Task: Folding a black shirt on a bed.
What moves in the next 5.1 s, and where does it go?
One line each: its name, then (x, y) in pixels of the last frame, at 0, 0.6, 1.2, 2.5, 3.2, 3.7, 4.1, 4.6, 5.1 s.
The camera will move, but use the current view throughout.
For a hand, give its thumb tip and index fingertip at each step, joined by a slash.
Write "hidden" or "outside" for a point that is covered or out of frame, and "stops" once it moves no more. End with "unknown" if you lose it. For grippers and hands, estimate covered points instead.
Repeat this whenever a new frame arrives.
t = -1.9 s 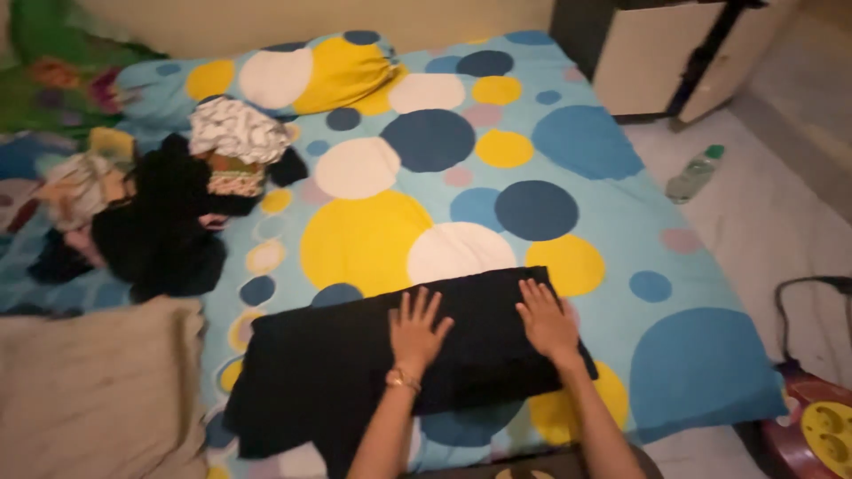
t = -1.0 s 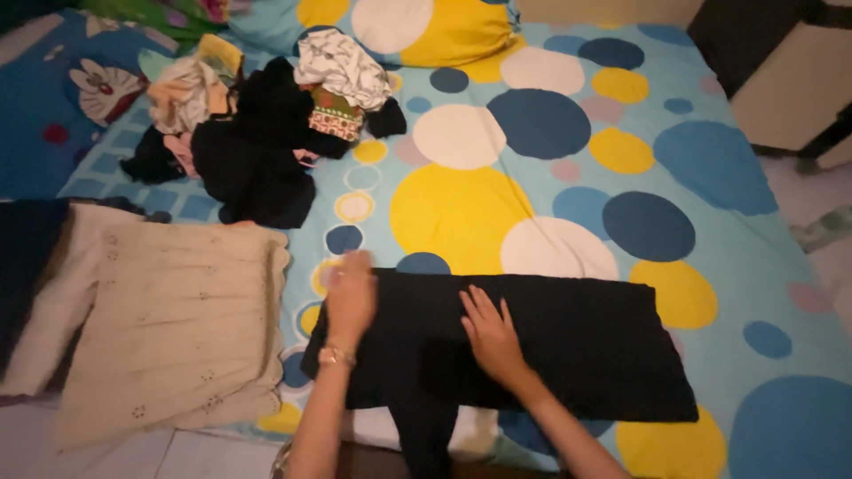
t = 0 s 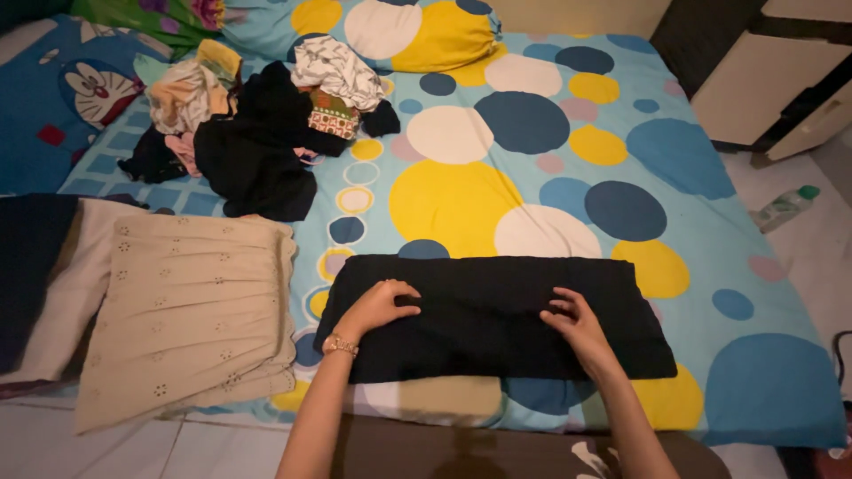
left hand: (418, 311)/(418, 297) (421, 287)/(419, 282) (415, 264)/(412, 263) (469, 275)/(479, 273) (485, 315)/(489, 287) (390, 273)/(387, 245) (508, 312)/(508, 281) (541, 317)/(538, 282) (568, 336)/(563, 302)
right hand: (546, 315)/(553, 292) (550, 306)/(553, 298) (583, 304)/(593, 278) (458, 324)/(453, 319) (487, 298)/(484, 276) (481, 292)/(481, 266) (539, 297)/(531, 273) (589, 301)/(588, 274) (619, 305)/(654, 299)

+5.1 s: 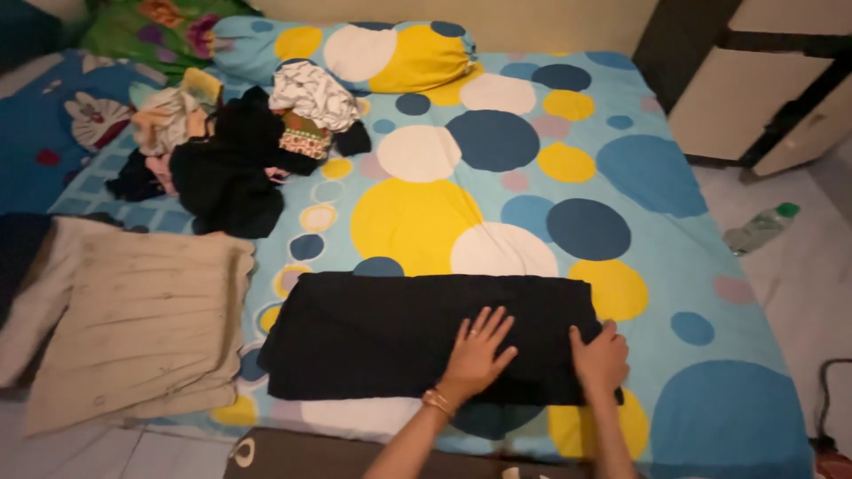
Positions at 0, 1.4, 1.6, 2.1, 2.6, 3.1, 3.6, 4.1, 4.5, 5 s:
black shirt: (437, 338) (365, 345) (385, 338) (377, 306) (366, 323) (368, 326) (351, 317) (359, 321) (361, 318) (361, 325)
left hand: (515, 356)/(513, 321) (349, 303)/(387, 296) (386, 312)/(398, 314) (351, 275)/(362, 270) (316, 305)/(329, 308) (320, 308)/(325, 299) (301, 335)/(290, 340) (307, 342)/(298, 347) (313, 316)/(298, 298) (359, 314)/(352, 314)
right hand: (573, 325)/(610, 319) (426, 289)/(416, 281) (495, 325)/(494, 323) (350, 329)/(353, 317) (354, 393)/(356, 383) (392, 350)/(394, 340) (382, 315)/(382, 287) (367, 297)/(369, 290) (360, 296)/(366, 291) (362, 302)/(366, 297)

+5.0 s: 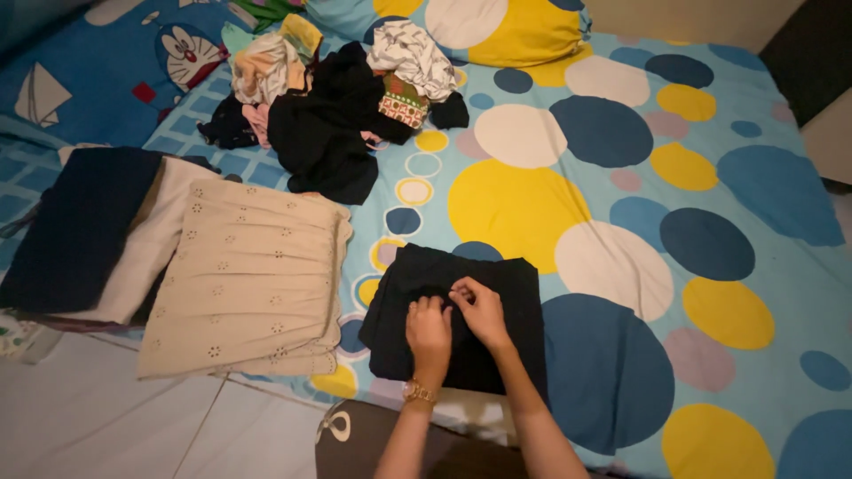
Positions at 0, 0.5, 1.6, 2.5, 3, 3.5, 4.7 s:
left hand: (448, 305)/(440, 304) (442, 299)/(432, 296) (448, 295)/(432, 300) (443, 298)/(428, 300) (404, 280)/(382, 274) (414, 251)/(409, 246) (438, 294)/(436, 266)
right hand: (451, 292)/(456, 288) (453, 298)/(453, 296) (449, 300)/(452, 292) (452, 298)/(451, 295) (484, 287)/(476, 271) (519, 260)/(527, 263) (525, 305)/(543, 300)

